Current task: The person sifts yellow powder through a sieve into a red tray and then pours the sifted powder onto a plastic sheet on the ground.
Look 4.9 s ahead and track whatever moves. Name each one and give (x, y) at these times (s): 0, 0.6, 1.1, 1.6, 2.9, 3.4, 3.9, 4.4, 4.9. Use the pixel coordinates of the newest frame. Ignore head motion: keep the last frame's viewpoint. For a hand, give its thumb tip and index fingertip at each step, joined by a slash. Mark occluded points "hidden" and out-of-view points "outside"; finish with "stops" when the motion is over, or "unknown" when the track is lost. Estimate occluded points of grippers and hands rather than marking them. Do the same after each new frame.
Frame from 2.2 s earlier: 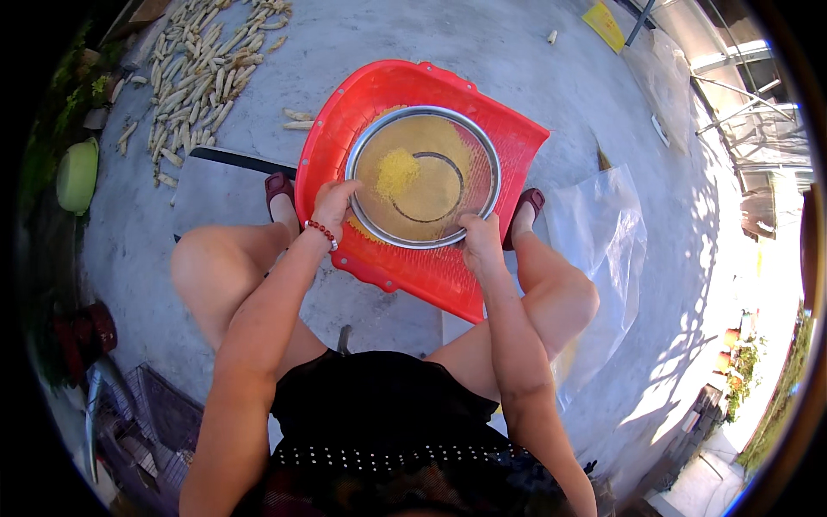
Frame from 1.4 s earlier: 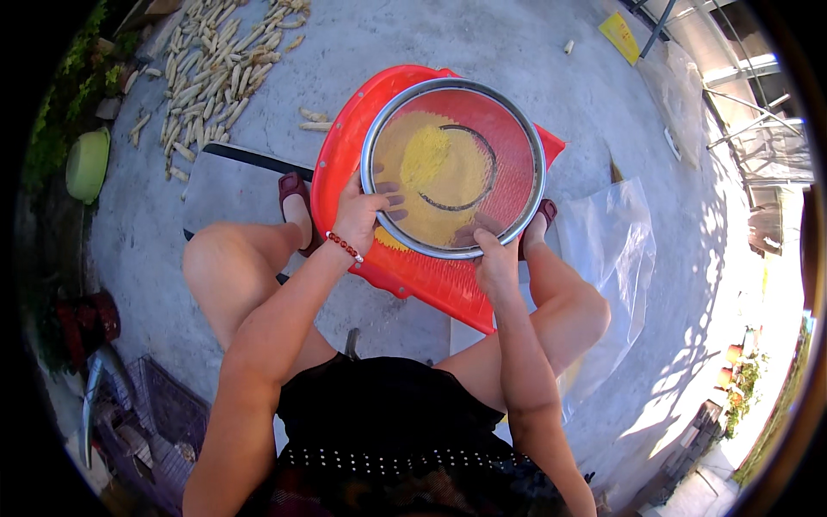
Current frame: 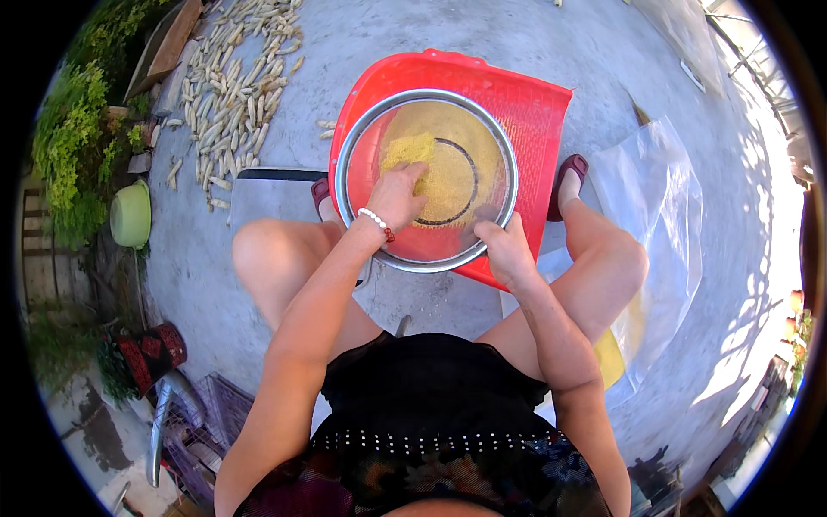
round metal mesh sieve: (426, 181) (428, 182) (427, 181) (429, 180) (426, 185) (431, 181) (440, 177) (451, 169) (467, 157)
left hand: (417, 193)/(423, 169) (413, 167)/(417, 165) (413, 170)/(418, 161) (397, 153)/(400, 150) (426, 183)/(431, 173) (416, 166)/(421, 164) (345, 128)/(351, 133) (251, 206)/(260, 208) (247, 204)/(247, 202)
right hand: (479, 228)/(471, 215) (477, 227)/(467, 216) (477, 227)/(466, 218) (475, 224)/(466, 214) (471, 227)/(462, 222) (476, 223)/(466, 217) (484, 218)/(475, 215) (498, 209)/(494, 198) (516, 195)/(517, 176)

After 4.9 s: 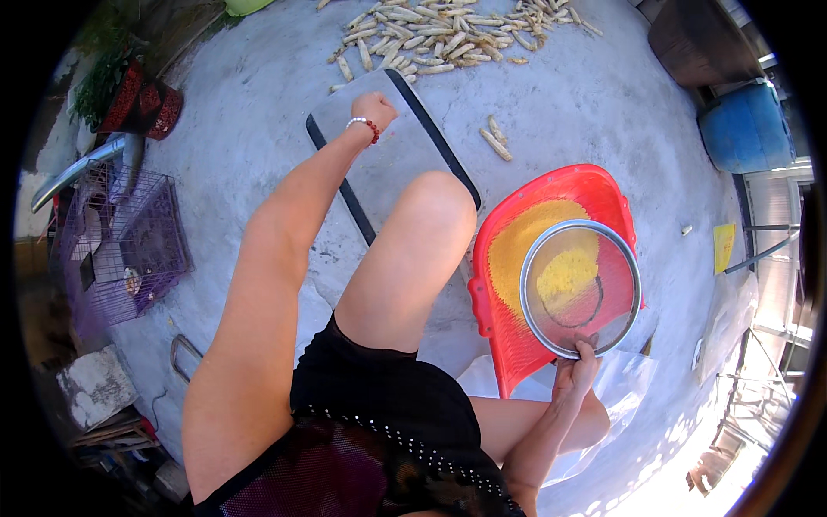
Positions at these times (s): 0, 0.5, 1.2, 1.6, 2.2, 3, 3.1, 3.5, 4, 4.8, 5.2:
round metal mesh sieve: (579, 288) (585, 279) (574, 275) (584, 278) (580, 277) (584, 279) (583, 278) (588, 279) (555, 273) (575, 273) (547, 273)
left hand: (393, 111)/(392, 108) (565, 238)/(575, 227) (561, 269)/(564, 264) (556, 251)/(560, 248) (565, 269)/(569, 267) (576, 245)/(579, 247) (578, 244)/(580, 247) (536, 142)/(542, 146) (437, 97)/(438, 88) (539, 207)/(536, 218) (531, 208)/(524, 222)
right hand: (582, 343)/(590, 331) (588, 337)/(585, 332) (573, 332)/(572, 322) (577, 334)/(575, 325) (574, 332)/(570, 324) (576, 333)/(574, 322) (576, 333)/(574, 322) (580, 334)/(576, 324) (561, 317)/(560, 309) (568, 319)/(568, 314) (562, 319)/(560, 314)

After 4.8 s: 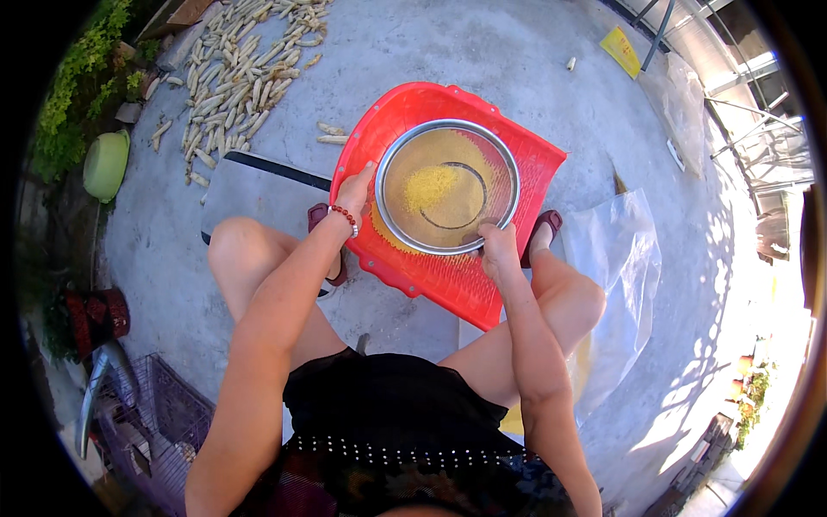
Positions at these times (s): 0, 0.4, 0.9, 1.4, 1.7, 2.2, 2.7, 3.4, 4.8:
round metal mesh sieve: (447, 186) (428, 206) (435, 200) (445, 191) (477, 169) (502, 145) (487, 146) (482, 158) (451, 184)
left hand: (373, 163)/(385, 172) (373, 168)/(386, 182) (381, 169)/(390, 180) (378, 151)/(388, 167) (364, 105)/(374, 127) (270, 62)/(315, 68) (251, 68)/(295, 65) (252, 67)/(293, 64) (369, 155)/(388, 173)
right hand: (476, 228)/(471, 224) (470, 232)/(465, 230) (473, 229)/(469, 227) (485, 225)/(482, 223) (509, 212)/(508, 210) (534, 192)/(523, 188) (524, 177)/(515, 173) (522, 186)/(514, 185) (481, 222)/(478, 222)

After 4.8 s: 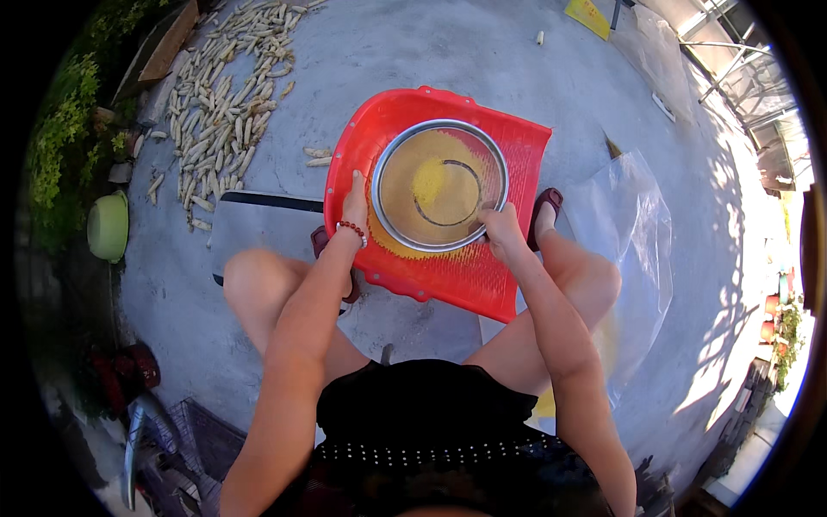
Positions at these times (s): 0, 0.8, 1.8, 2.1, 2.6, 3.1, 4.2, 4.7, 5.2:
round metal mesh sieve: (439, 185) (421, 199) (424, 199) (439, 187) (429, 191) (419, 197) (424, 194) (428, 195) (412, 198)
left hand: (355, 172)/(379, 186) (357, 174)/(382, 182) (359, 172)/(379, 178) (362, 170)/(381, 179) (377, 184)/(352, 172) (397, 218)/(403, 204) (366, 185)/(366, 183) (275, 227)/(271, 223) (407, 204)/(406, 195)
right hand: (477, 216)/(474, 217) (464, 218)/(460, 219) (466, 220)/(464, 219) (473, 215)/(472, 216) (467, 217)/(465, 220) (463, 220)/(461, 224) (463, 218)/(459, 220) (468, 220)/(463, 223) (457, 222)/(452, 229)

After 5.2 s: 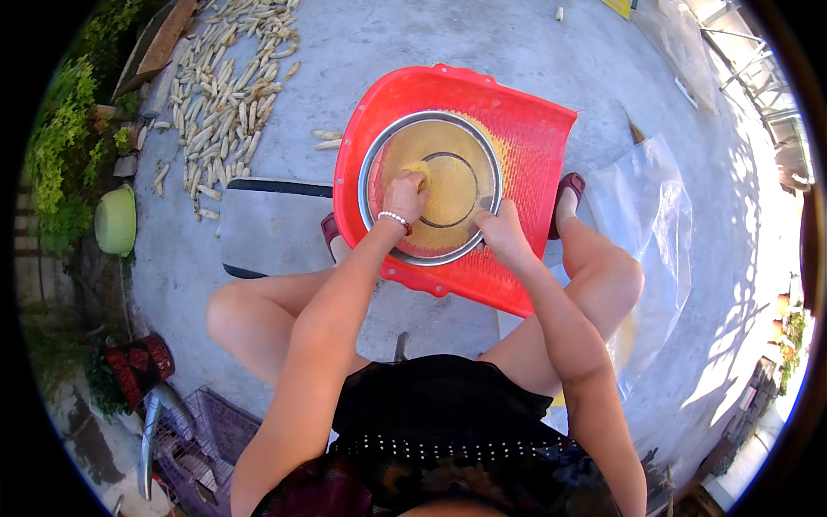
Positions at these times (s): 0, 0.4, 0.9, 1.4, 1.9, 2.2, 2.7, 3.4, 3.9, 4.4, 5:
left hand: (425, 191)/(423, 181) (408, 179)/(410, 179) (419, 196)/(419, 190) (421, 205)/(424, 201) (324, 178)/(324, 175) (310, 191)/(305, 180) (417, 180)/(418, 172) (418, 190)/(418, 186) (414, 181)/(415, 188) (406, 189)/(407, 184) (270, 213)/(271, 220)
right hand: (479, 213)/(474, 221) (485, 216)/(478, 222) (481, 219)/(476, 225) (481, 219)/(473, 220) (487, 213)/(480, 215) (485, 214)/(478, 210) (477, 223)/(470, 225) (483, 218)/(476, 222) (487, 218)/(479, 220) (486, 219)/(478, 219) (489, 208)/(481, 204)

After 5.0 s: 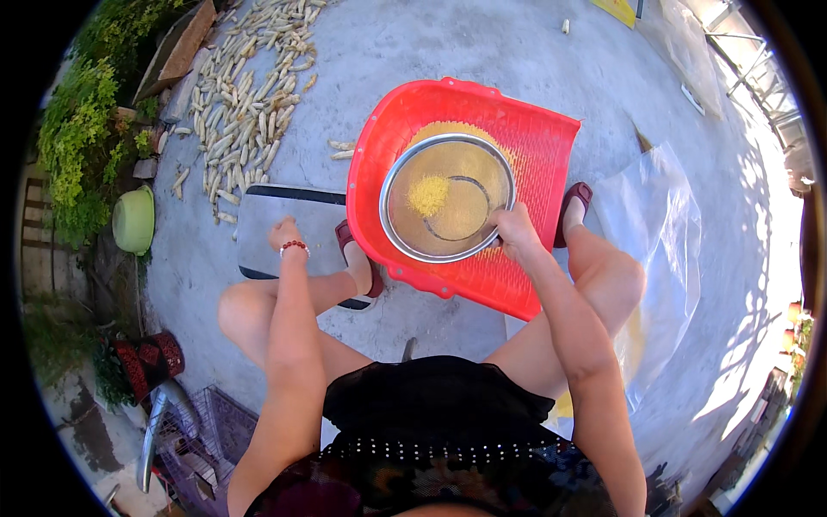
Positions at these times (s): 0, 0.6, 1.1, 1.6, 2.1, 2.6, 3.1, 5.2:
round metal mesh sieve: (447, 198) (468, 175) (470, 173) (470, 177) (475, 174) (468, 173) (459, 170) (456, 202)
left hand: (287, 216)/(288, 223) (318, 181)/(314, 183) (328, 173)/(320, 165) (347, 162)/(337, 157) (354, 155)/(343, 153) (350, 153)/(341, 147) (349, 153)/(338, 147) (344, 149)/(333, 145)
right hand: (494, 214)/(487, 210) (499, 206)/(497, 204) (499, 208)/(496, 205) (503, 211)/(500, 207) (506, 209)/(503, 204) (504, 206)/(500, 201) (496, 205)/(492, 202) (506, 210)/(503, 200)

